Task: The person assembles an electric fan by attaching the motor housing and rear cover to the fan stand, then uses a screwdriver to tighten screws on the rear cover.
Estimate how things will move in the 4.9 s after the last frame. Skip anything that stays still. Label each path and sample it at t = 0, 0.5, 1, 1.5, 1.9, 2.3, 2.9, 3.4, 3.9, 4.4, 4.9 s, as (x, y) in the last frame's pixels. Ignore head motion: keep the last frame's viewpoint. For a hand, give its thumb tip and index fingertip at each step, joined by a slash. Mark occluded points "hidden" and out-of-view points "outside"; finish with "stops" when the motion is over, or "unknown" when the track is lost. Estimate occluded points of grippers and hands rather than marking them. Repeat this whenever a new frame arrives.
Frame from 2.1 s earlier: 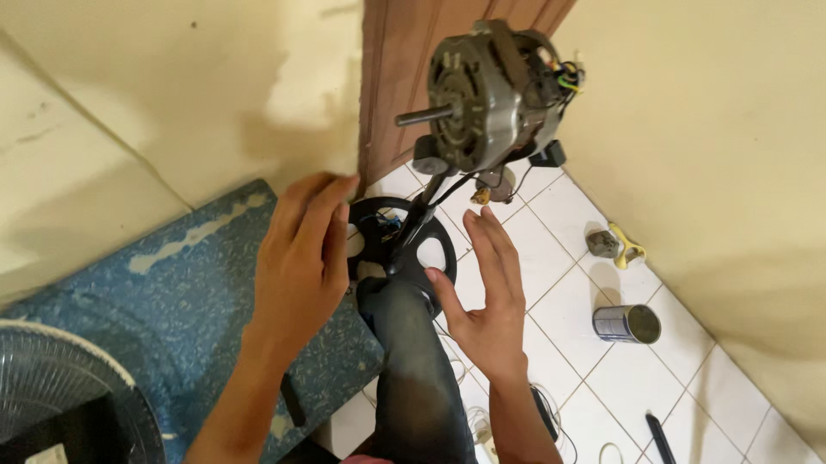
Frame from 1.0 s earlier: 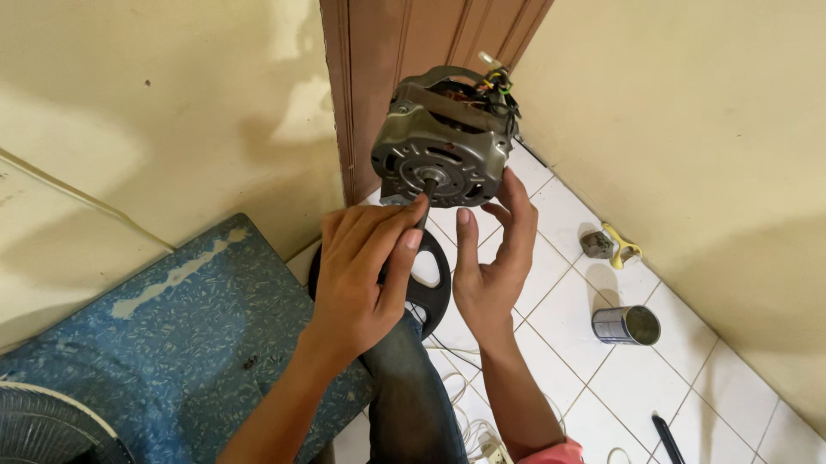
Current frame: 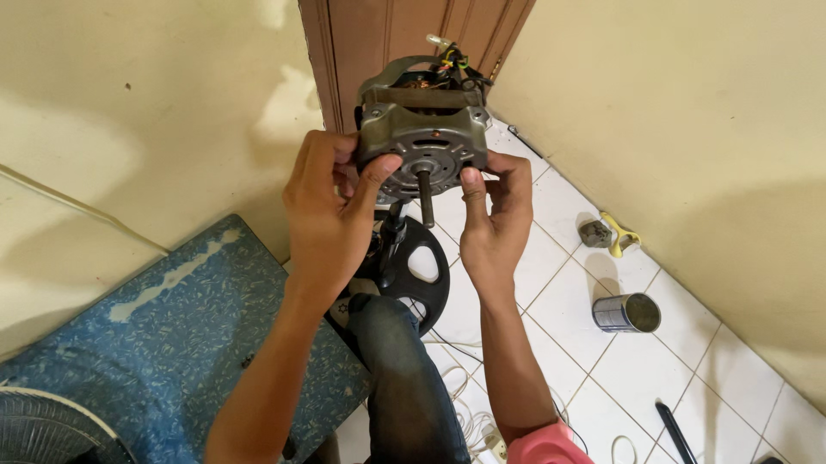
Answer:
grey metal fan motor: (423, 133) (422, 130) (421, 133) (424, 133) (425, 135) (424, 132) (416, 134) (400, 152) stops
left hand: (396, 157)/(360, 152) (394, 145)/(345, 96) (362, 100)/(375, 79) (369, 95)/(378, 77) (379, 79)/(389, 87) (371, 105)/(377, 71) (375, 181)/(356, 134) (322, 277)/(335, 242) (238, 391)/(241, 351) (222, 451)/(214, 423) (255, 438)/(244, 413)
right hand: (467, 168)/(476, 164) (469, 157)/(495, 117) (507, 127)/(467, 97) (509, 115)/(471, 88) (523, 103)/(467, 98) (504, 118)/(466, 94) (446, 178)/(456, 142) (383, 260)/(399, 216) (301, 357)/(301, 308) (285, 419)/(282, 373) (297, 419)/(292, 381)

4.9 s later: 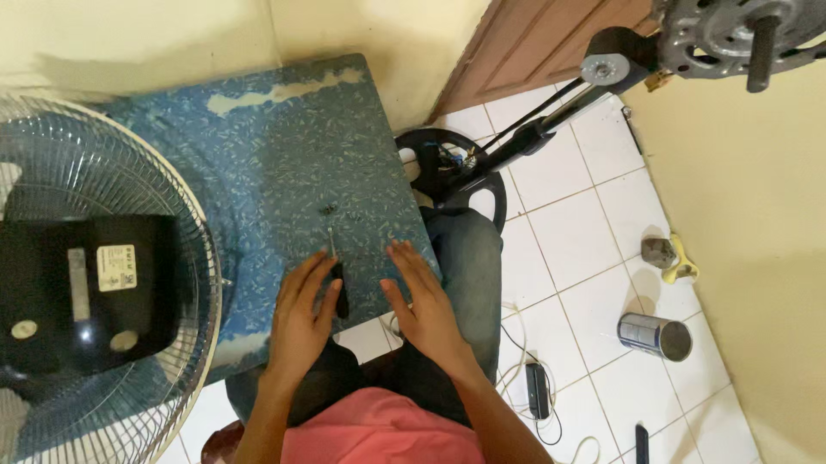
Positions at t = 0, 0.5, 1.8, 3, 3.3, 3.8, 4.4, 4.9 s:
black plastic motor housing: (80, 290) (80, 290) (80, 290) (66, 321) (51, 311) (64, 275) (264, 263) (314, 250)
left hand: (335, 285)/(331, 258) (336, 279)/(330, 255) (162, 417)/(109, 411) (101, 373)/outside (78, 348)/outside (40, 340)/(15, 307) (216, 306)/(205, 268) (301, 301)/(247, 237)
right hand: (384, 284)/(390, 247) (361, 293)/(363, 257) (243, 392)/(222, 337) (195, 394)/(179, 326) (178, 389)/(159, 317) (204, 353)/(210, 261) (300, 343)/(353, 229) (321, 345)/(405, 233)

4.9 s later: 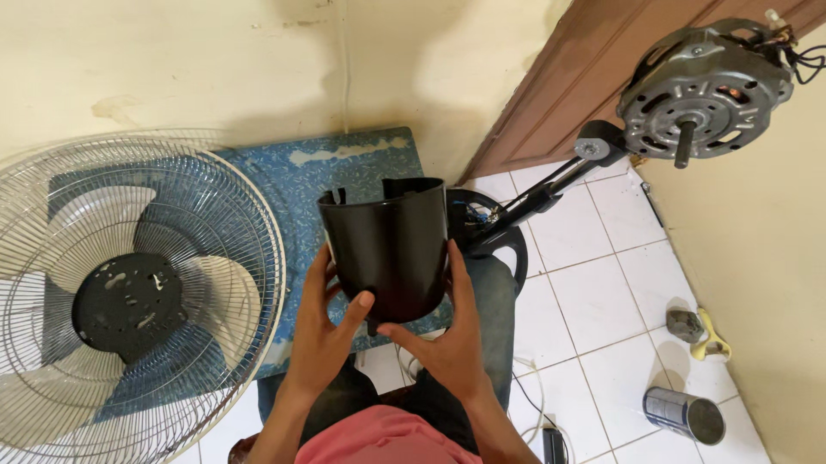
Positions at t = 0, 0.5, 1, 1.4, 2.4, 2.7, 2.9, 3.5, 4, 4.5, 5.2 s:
grey metal fan motor: (702, 98) (702, 98) (702, 98) (702, 98) (702, 98) (702, 98) (702, 98) (702, 98) (702, 98) (702, 98) (727, 113)
black plastic motor housing: (386, 250) (360, 244) (363, 264) (373, 263) (423, 212) (434, 192) (430, 159) (551, 21) outside (715, 5) (722, 47)
left hand: (368, 294)/(329, 243) (310, 275)/(325, 248) (279, 268)/(327, 255) (292, 258)/(327, 249) (376, 233)/(367, 209) (382, 211)/(373, 180) (377, 161)/(372, 131) (502, 10)/outside outside (660, 7)/outside (645, 98)/(642, 46)
right hand: (382, 330)/(455, 244) (396, 344)/(428, 263) (422, 296)/(451, 223) (426, 297)/(438, 260) (459, 285)/(474, 269) (489, 261)/(500, 247) (512, 254)/(527, 227) (789, 176)/(776, 174) outside/(752, 58) outside/(806, 23) (776, 151)/(775, 106)

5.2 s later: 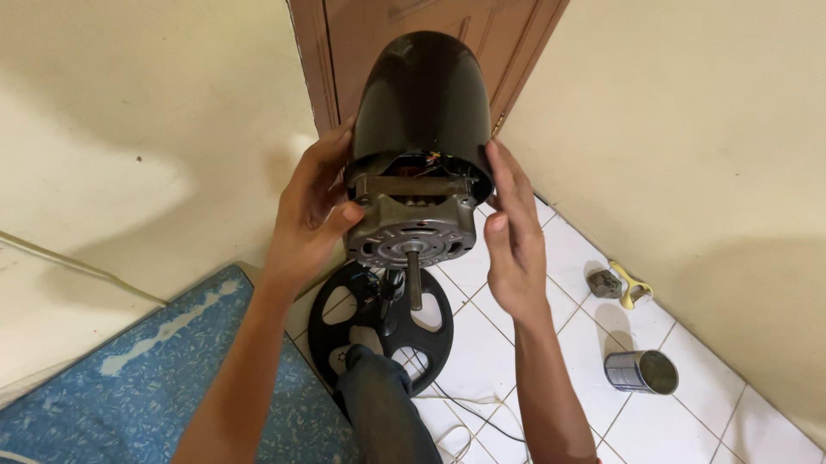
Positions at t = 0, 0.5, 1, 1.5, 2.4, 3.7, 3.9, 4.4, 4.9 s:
grey metal fan motor: (412, 222) (424, 235) (426, 231) (430, 245) (419, 261) (421, 254) (419, 255) (419, 258) (419, 261)
black plastic motor housing: (421, 108) (422, 142) (410, 137) (417, 166) (419, 186) (414, 184) (412, 186) stops
left hand: (356, 209)/(349, 137) (405, 272)/(345, 166) (408, 247)/(343, 174) (416, 263)/(340, 179) (402, 252)/(345, 189) (396, 248)/(331, 168) (400, 258)/(332, 172) (393, 249)/(330, 175) (391, 251)/(333, 177)
right hand: (496, 216)/(493, 150) (449, 245)/(493, 167) (435, 247)/(483, 146) (444, 252)/(495, 176) (439, 248)/(492, 228) (450, 242)/(497, 188) (437, 250)/(495, 176) (441, 254)/(497, 190) (437, 257)/(495, 186)

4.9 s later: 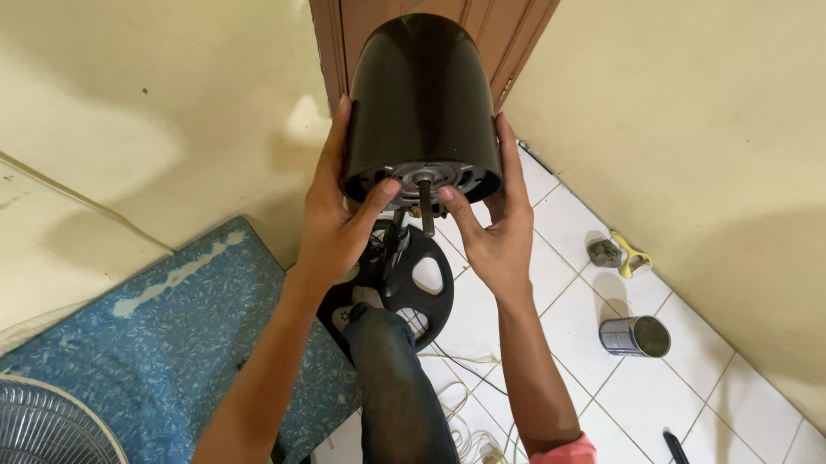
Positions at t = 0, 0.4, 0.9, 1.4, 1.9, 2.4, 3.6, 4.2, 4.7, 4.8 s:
grey metal fan motor: (423, 178) (425, 177) (425, 165) (421, 164) (424, 162) (422, 165) (408, 163) stops
black plastic motor housing: (421, 103) (424, 102) (423, 93) (419, 92) (422, 91) (421, 93) (408, 115) stops
left hand: (397, 179)/(343, 105) (391, 172)/(339, 107) (391, 174)/(340, 114) (387, 179)/(346, 124) (389, 174)/(378, 163) (389, 174)/(345, 119) (304, 320)/(273, 277) (144, 444)/(71, 420) outside outside
right hand: (440, 189)/(499, 117) (445, 185)/(503, 123) (437, 184)/(481, 128) (433, 189)/(455, 156) (447, 188)/(458, 181) (440, 190)/(462, 160) (368, 296)/(393, 251) (184, 412)/(169, 365) outside outside

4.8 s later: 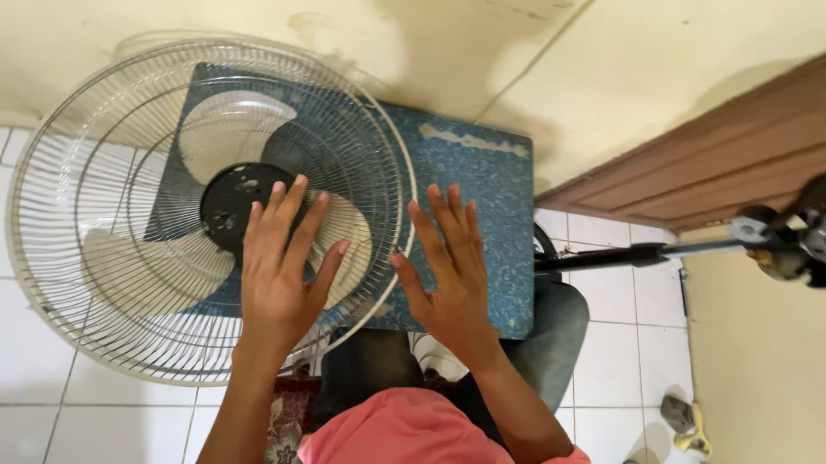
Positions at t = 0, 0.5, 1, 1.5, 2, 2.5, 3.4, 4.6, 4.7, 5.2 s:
black perforated cover plate: (249, 209) (249, 209) (249, 209) (251, 225) (267, 217) (311, 216) (459, 252) (524, 285) (534, 288) (611, 264)
left hand: (344, 245)/(325, 200) (271, 276)/(239, 238) (265, 283)/(246, 245) (252, 302)/(255, 264) (255, 304)/(266, 266) (273, 278)/(284, 255) (394, 275)/(396, 267) (474, 280)/(477, 259) (482, 282)/(486, 260) (563, 243)/(563, 221)
right hand: (395, 256)/(416, 206) (314, 277)/(312, 231) (299, 279)/(285, 240) (308, 274)/(294, 249) (322, 258)/(316, 247) (366, 252)/(358, 227) (488, 278)/(506, 245) (542, 332)/(553, 302) (553, 336)/(570, 305) (625, 308)/(630, 290)

